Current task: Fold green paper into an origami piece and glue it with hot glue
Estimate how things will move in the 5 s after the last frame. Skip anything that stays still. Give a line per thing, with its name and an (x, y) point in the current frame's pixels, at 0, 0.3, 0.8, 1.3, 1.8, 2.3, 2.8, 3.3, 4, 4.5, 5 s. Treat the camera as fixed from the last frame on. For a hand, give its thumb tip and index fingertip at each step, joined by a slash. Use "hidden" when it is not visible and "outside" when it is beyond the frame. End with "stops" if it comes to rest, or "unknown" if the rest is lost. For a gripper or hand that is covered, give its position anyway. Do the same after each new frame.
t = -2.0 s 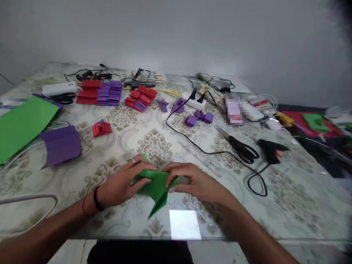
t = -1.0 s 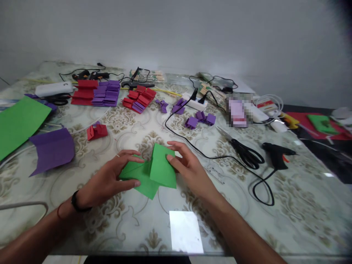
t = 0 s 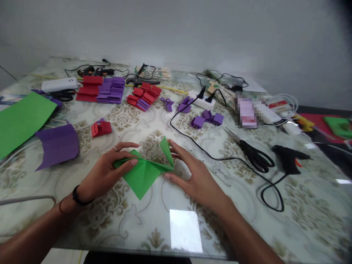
folded green origami paper: (146, 168) (145, 161) (149, 164) (148, 165) (148, 167) (145, 181) (151, 177) (150, 186) (153, 184) (150, 180) (148, 181)
left hand: (138, 160)/(141, 163) (138, 162)/(133, 138) (140, 166)/(142, 164) (139, 165)/(140, 157) (131, 158)/(136, 152) (136, 163)/(144, 157) (135, 173)/(141, 158) (140, 177)/(147, 170) (148, 245)/(155, 166) (145, 186)/(150, 172) (147, 183)/(145, 173)
right hand: (163, 176)/(166, 140) (167, 164)/(168, 174) (165, 163)/(164, 166) (161, 166)/(164, 169) (174, 180)/(167, 150) (172, 193)/(165, 191) (179, 183)/(177, 179) (165, 192)/(161, 189) (160, 186)/(162, 187) (156, 182)/(163, 184) (151, 179)/(156, 185)

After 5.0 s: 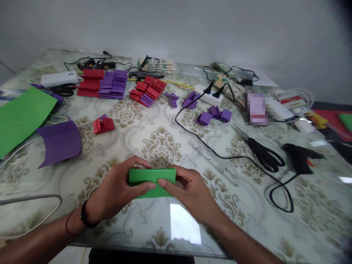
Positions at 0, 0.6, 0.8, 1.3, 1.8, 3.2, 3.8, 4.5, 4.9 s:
folded green origami paper: (153, 180) (158, 171) (155, 169) (149, 170) (150, 170) (145, 160) (146, 162) (148, 171) (148, 184)
left hand: (152, 183)/(149, 171) (134, 157)/(155, 157) (146, 164)/(152, 155) (137, 154)/(141, 153) (146, 171)/(140, 141) (148, 159)/(125, 130) (138, 158)/(110, 154) (133, 158)/(148, 161) (134, 166)/(131, 179)
right hand: (157, 179)/(161, 184) (164, 177)/(169, 153) (164, 180)/(171, 147) (161, 179)/(160, 171) (168, 168)/(162, 167) (160, 178)/(157, 159) (166, 167)/(157, 165) (177, 168)/(166, 155) (175, 186)/(168, 187)

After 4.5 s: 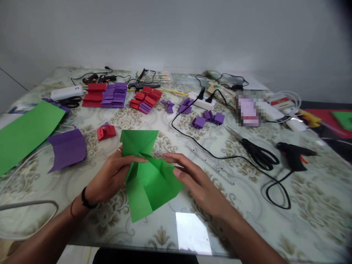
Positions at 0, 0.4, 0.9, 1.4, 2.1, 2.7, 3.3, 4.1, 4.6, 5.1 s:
folded green origami paper: (147, 171) (148, 182) (148, 186) (151, 181) (156, 173) (161, 167) (157, 157) (166, 191) (159, 168) (160, 162)
left hand: (133, 160)/(148, 163) (134, 168)/(133, 179) (131, 157)/(132, 173) (135, 215)/(132, 185) (130, 187)/(119, 182) (127, 177)/(122, 167) (139, 175)/(134, 140) (147, 210)/(161, 169) (138, 164)/(147, 158) (139, 145)/(131, 124)
right hand: (172, 168)/(163, 157) (170, 183)/(164, 184) (166, 208)/(168, 187) (177, 192)/(184, 182) (183, 191)/(191, 189) (185, 186)/(184, 187) (165, 179)/(176, 180) (163, 213)/(157, 201) (173, 190)/(174, 196) (176, 147)/(173, 140)

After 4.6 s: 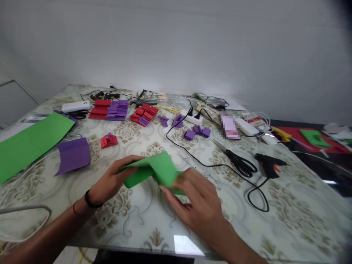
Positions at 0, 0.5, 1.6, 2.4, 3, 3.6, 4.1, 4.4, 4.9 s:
folded green origami paper: (156, 169) (157, 165) (154, 178) (149, 190) (148, 185) (149, 188) (149, 186) (152, 188) (153, 188)
left hand: (139, 165)/(146, 162) (141, 150)/(135, 133) (141, 160)/(144, 157) (141, 178)/(143, 175) (139, 171)/(140, 171) (128, 181)/(152, 179) (118, 182)/(145, 179) (145, 182)/(154, 179) (147, 183)/(162, 175)
right hand: (166, 185)/(167, 188) (169, 153)/(167, 148) (168, 165)/(165, 159) (161, 178)/(164, 177) (160, 174)/(158, 166) (170, 180)/(153, 174) (181, 185)/(164, 176) (177, 183)/(165, 176) (177, 184)/(165, 176)

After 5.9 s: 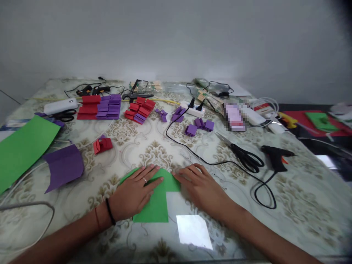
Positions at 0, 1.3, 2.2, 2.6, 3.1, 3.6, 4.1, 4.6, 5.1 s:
folded green origami paper: (155, 194) (137, 205) (153, 197) (153, 199) (154, 200) (155, 210) (158, 211) (157, 198) (157, 195)
left hand: (150, 190)/(163, 180) (144, 178)/(139, 189) (145, 179)/(140, 190) (144, 178)/(139, 189) (145, 181)/(144, 185) (149, 186)/(149, 196) (150, 186)/(151, 194) (143, 176)/(145, 179) (142, 180)/(153, 182)
right hand: (185, 181)/(172, 175) (163, 177)/(165, 181) (160, 174)/(160, 179) (160, 179)/(160, 182) (160, 181)/(160, 181) (156, 187)/(155, 194) (155, 185)/(154, 190) (162, 175)/(161, 179) (171, 159)/(170, 161)

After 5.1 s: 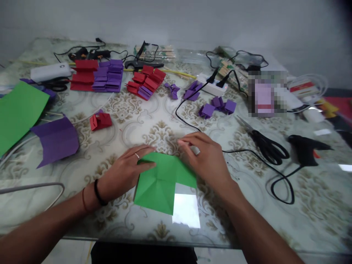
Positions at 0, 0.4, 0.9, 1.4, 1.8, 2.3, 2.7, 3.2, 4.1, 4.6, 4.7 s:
folded green origami paper: (159, 180) (155, 186) (149, 186) (144, 195) (137, 204) (137, 208) (134, 205) (130, 196) (154, 184) (153, 189) (153, 185)
left hand: (143, 164)/(156, 166) (148, 164)/(158, 152) (145, 160)/(144, 167) (146, 173)/(144, 180) (146, 176)/(147, 184) (148, 179)/(148, 189) (148, 177)/(148, 183) (142, 166)/(139, 175) (143, 160)/(139, 169) (146, 163)/(141, 169) (146, 164)/(140, 168)
right hand: (179, 142)/(177, 145) (166, 162)/(166, 163) (167, 163)/(167, 167) (161, 168)/(162, 172) (152, 177)/(152, 180) (154, 183)/(155, 183) (155, 181)/(155, 181) (168, 173)/(171, 173) (164, 159)/(164, 164) (162, 165)/(161, 168) (163, 163)/(163, 167)

